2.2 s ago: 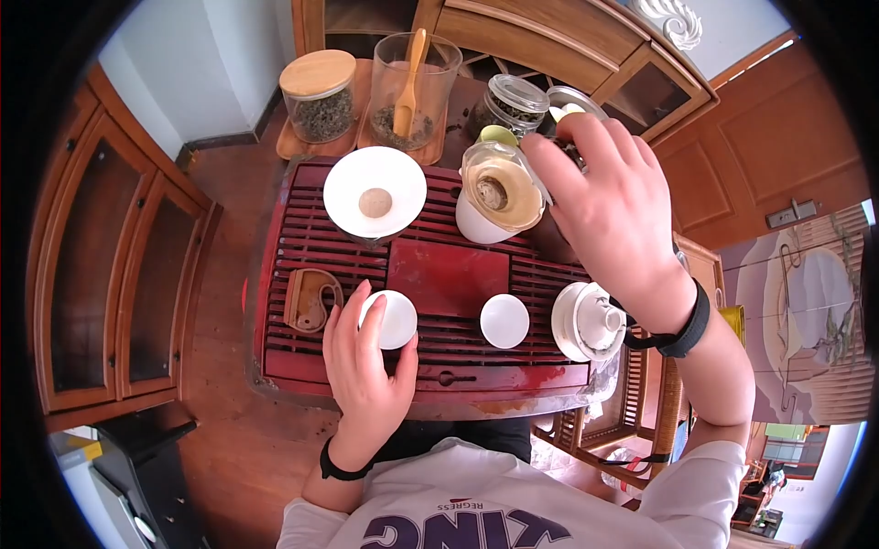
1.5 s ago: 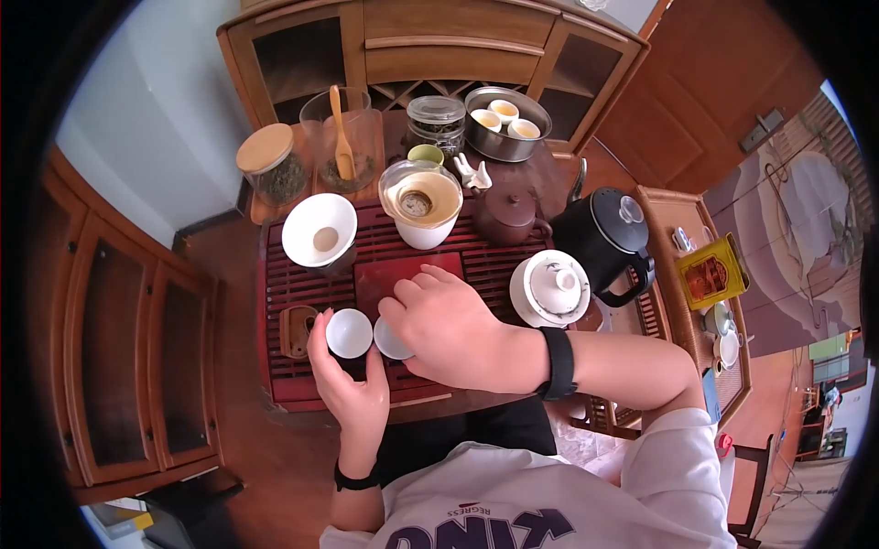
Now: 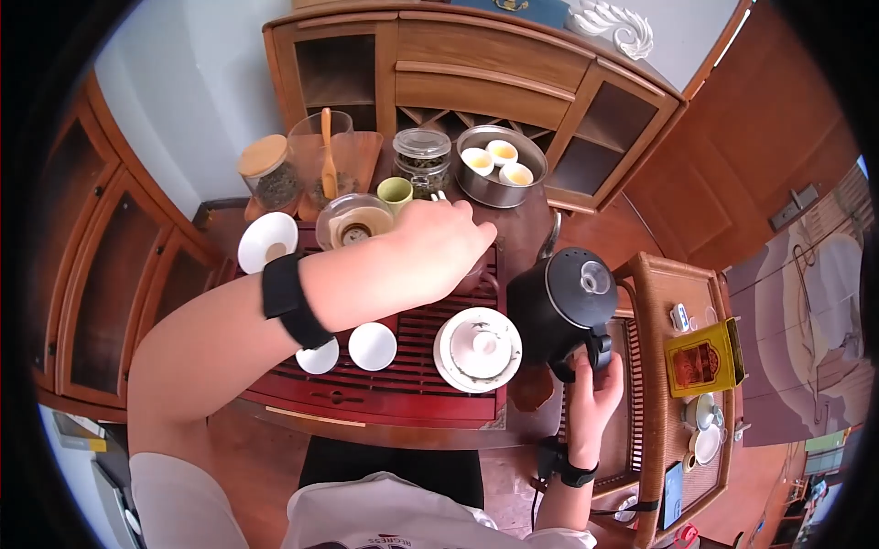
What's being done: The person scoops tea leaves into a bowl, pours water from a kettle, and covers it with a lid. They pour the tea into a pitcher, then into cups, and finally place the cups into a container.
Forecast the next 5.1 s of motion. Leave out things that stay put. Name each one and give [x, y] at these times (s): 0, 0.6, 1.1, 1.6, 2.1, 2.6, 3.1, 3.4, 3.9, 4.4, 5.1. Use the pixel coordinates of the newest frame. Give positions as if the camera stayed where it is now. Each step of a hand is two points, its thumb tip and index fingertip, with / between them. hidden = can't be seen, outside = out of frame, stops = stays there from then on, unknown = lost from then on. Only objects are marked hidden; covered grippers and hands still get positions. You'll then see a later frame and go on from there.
black gooseneck kettle: [563, 305] [563, 304] [564, 304] [567, 304] [603, 294] [580, 305] [582, 304] [586, 302] [585, 302] [578, 299] [575, 303]
brown clay teapot lid: hidden hidden hidden [459, 226] [435, 217] [422, 221] [423, 224] [425, 224] [431, 224] [428, 223] [427, 217]
left hand: [454, 257]/[465, 238] [457, 247]/[461, 244] [457, 251]/[465, 244] [453, 211]/[443, 211] [419, 203]/[413, 204] [410, 207]/[402, 207] [410, 207]/[401, 206] [412, 207]/[401, 205] [420, 207]/[409, 205] [417, 206]/[406, 205] [416, 199]/[404, 200]
right hand: [580, 357]/[588, 360] [581, 349]/[583, 355] [590, 344]/[582, 364] [599, 342]/[590, 359] [671, 314]/[668, 322] [624, 320]/[648, 319] [623, 316]/[650, 315] [626, 313]/[652, 316] [623, 314]/[655, 316] [616, 315]/[648, 310] [614, 317]/[647, 319]

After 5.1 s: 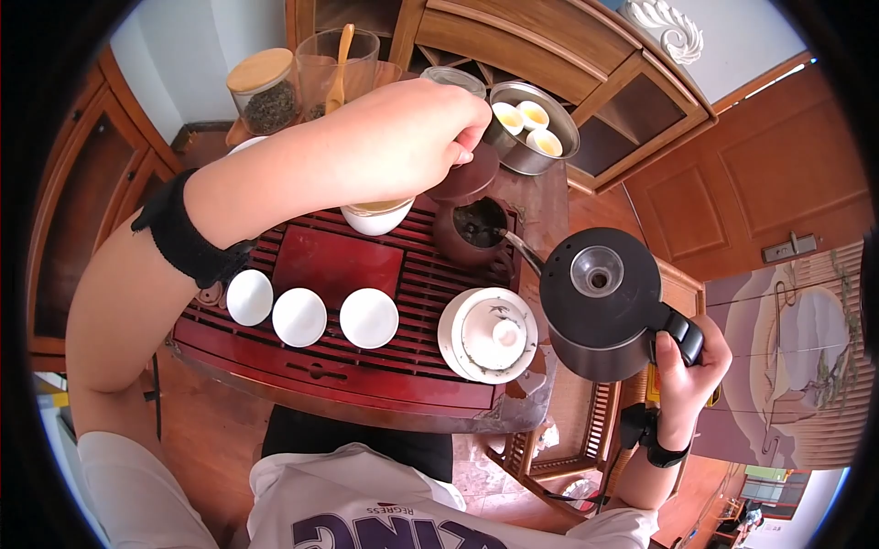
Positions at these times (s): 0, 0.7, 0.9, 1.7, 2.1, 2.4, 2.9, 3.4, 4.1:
black gooseneck kettle: [599, 302] [602, 299] [603, 300] [602, 320] [586, 336] [583, 336] stops
brown clay teapot lid: [466, 173] [468, 172] [469, 172] [493, 201] [495, 229] [488, 231] [489, 233] [484, 228] hidden
left hand: [459, 149]/[444, 147] [464, 151]/[454, 146] [466, 152]/[456, 147] [484, 178]/[479, 173] [487, 205]/[489, 203] [481, 210]/[484, 209] [489, 211]/[491, 209] [482, 205]/[489, 206] [489, 240]/[496, 222]
right hand: [651, 336]/[674, 340] [653, 334]/[674, 340] [653, 332]/[675, 338] [663, 356]/[656, 362] [637, 378]/[624, 397] [629, 379]/[613, 400] [609, 382]/[595, 401] [604, 380]/[595, 392] [597, 381]/[595, 383]

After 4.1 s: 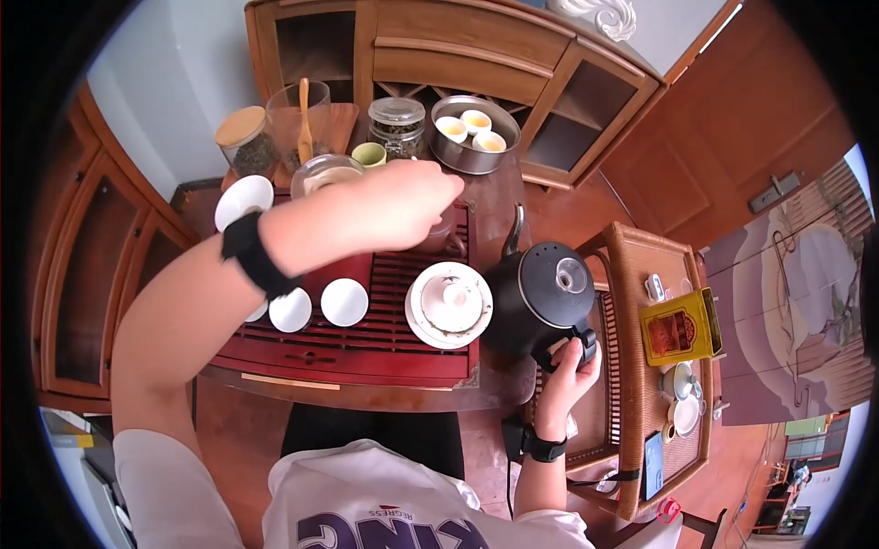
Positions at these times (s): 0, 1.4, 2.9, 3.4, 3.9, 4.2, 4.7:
white porcelain gaiwan lid: [450, 301] [468, 290] [450, 299] [448, 303] [479, 276] [454, 294] [451, 302]
left hand: [428, 222]/[431, 206] [318, 369]/[318, 368] [326, 360]/[323, 358] stops
right hand: [571, 339]/[572, 344] [464, 297]/[472, 277] [453, 302]/[454, 283] [451, 307]/[452, 292] [481, 285]/[484, 260] [457, 298]/[456, 277] [455, 308]/[450, 287]

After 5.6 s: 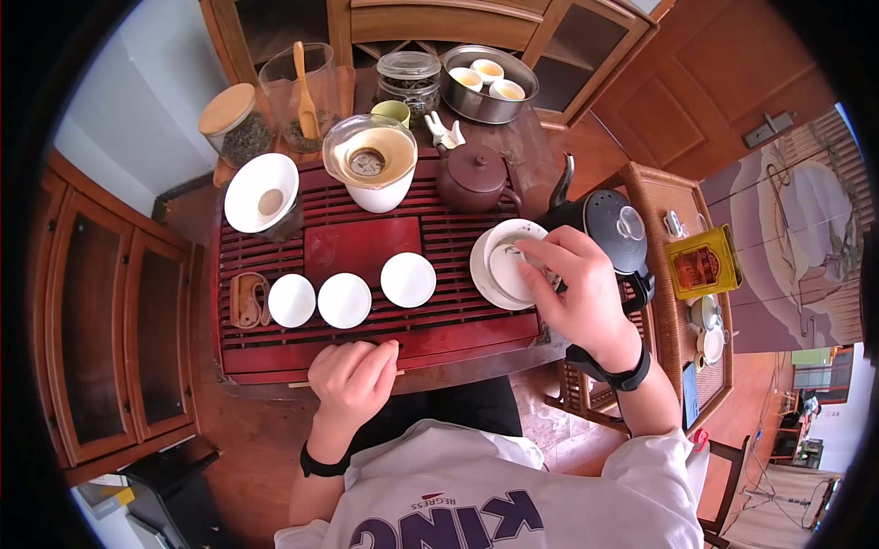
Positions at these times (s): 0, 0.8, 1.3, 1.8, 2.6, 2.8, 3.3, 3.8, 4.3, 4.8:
white porcelain gaiwan lid: [518, 266] [577, 270] [565, 297] [550, 297] [503, 264] [500, 255] [533, 261] [545, 271] [496, 280] [514, 261]
white gaiwan bowl with saucer: [514, 265] [527, 270] [523, 267] [507, 275] [498, 280] stops
left hand: [391, 346]/[391, 347] [515, 339]/[491, 249] [517, 306]/[506, 209] [517, 315]/[480, 212] [505, 323]/[457, 243] stops
right hand: [528, 268]/[524, 249] [591, 275]/[588, 255] [585, 302]/[581, 280] [571, 301]/[565, 279] [525, 265]/[506, 243] [527, 264]/[502, 240] [560, 272]/[540, 243] [568, 285]/[541, 261] [525, 294]/[495, 272] [535, 281]/[510, 256]

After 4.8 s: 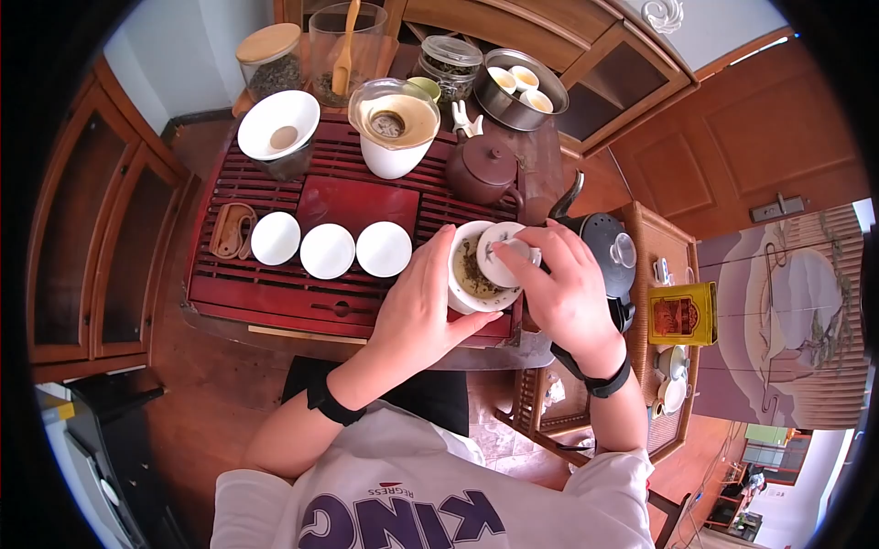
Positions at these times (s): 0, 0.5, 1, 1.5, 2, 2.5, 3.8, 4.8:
white porcelain gaiwan lid: [505, 254] [496, 272] [488, 276] [485, 269] [489, 263] [516, 268] [526, 251] [486, 271]
right hand: [521, 279]/[503, 248] [525, 284]/[503, 257] [513, 294]/[492, 264] [511, 293]/[493, 259] [510, 292]/[484, 258] [543, 286]/[524, 256] [547, 273]/[524, 242] [486, 313]/[489, 233]

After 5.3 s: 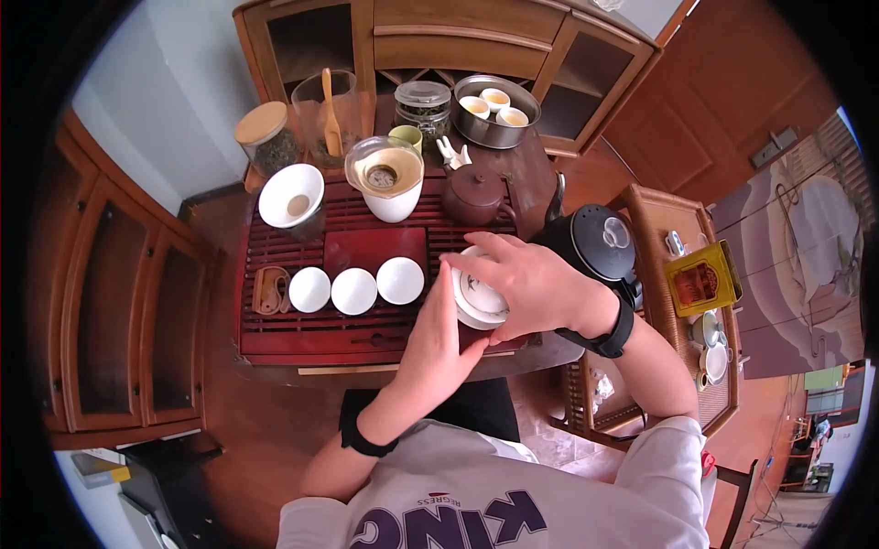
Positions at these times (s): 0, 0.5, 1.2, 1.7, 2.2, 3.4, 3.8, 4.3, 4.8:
white porcelain gaiwan lid: [483, 287] [479, 286] [476, 286] [476, 287] [478, 257] [353, 74] [347, 90] [337, 99] [330, 105]
white gaiwan bowl with saucer: [481, 291] [474, 291] [471, 291] [472, 291] [469, 264] [353, 80] [347, 94] [338, 103] [330, 108]
left hand: [485, 339]/[443, 260] [448, 345]/[439, 312] [443, 339]/[443, 332] [444, 336]/[442, 332] [443, 344]/[439, 335] [323, 357]/[318, 360] [317, 351]/[313, 351] stops
right hand: [497, 330]/[449, 255] [498, 326]/[446, 271] [493, 335]/[440, 273] [490, 325]/[449, 272] [489, 304]/[446, 232] [361, 94]/[342, 68] [353, 108]/[334, 85] [350, 115]/[321, 95] [346, 123]/[316, 102]

